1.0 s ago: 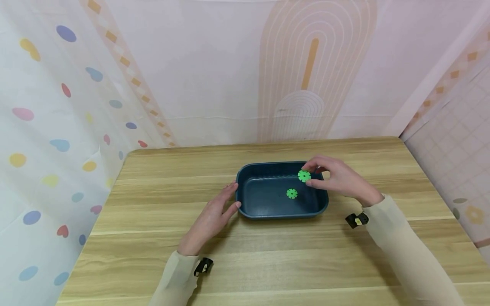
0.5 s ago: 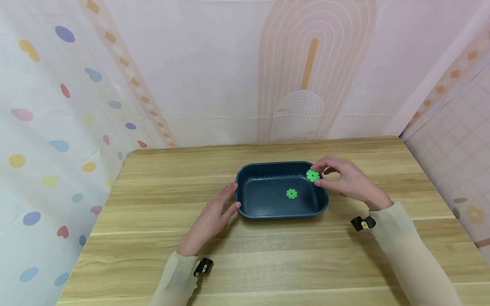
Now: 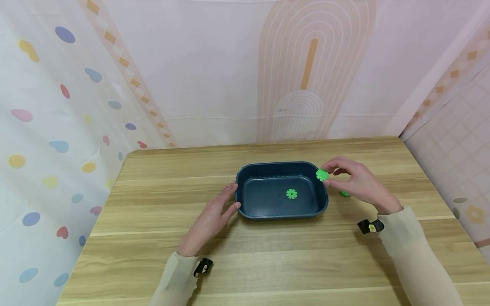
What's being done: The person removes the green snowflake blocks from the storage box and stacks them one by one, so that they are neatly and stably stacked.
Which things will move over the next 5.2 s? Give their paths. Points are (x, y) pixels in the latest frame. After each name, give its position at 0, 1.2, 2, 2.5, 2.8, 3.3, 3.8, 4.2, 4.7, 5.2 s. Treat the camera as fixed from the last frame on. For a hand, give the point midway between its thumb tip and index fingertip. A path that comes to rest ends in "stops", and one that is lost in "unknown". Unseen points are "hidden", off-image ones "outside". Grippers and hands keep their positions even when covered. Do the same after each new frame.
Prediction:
green snowflake block: (322, 175) (342, 178) (349, 183) (349, 185) (349, 187) stops
right hand: (310, 176) (329, 179) (337, 183) (338, 185) (337, 187) (336, 188) (334, 190) (335, 190) (334, 190) (335, 185)

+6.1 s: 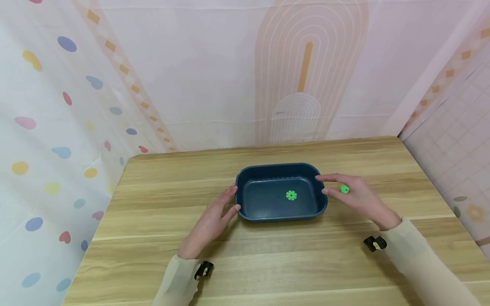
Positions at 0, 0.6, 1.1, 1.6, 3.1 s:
green snowflake block: (291, 196) (291, 196) (291, 196) (281, 196) hidden
right hand: (307, 185) (282, 193) (277, 196) (268, 196) unknown

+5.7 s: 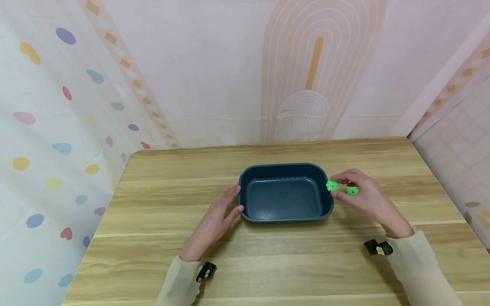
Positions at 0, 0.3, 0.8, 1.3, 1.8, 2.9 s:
green snowflake block: (332, 185) (339, 185) (349, 186) (353, 188) (354, 190) hidden
right hand: (319, 186) (325, 185) (334, 186) (340, 189) (340, 190) unknown

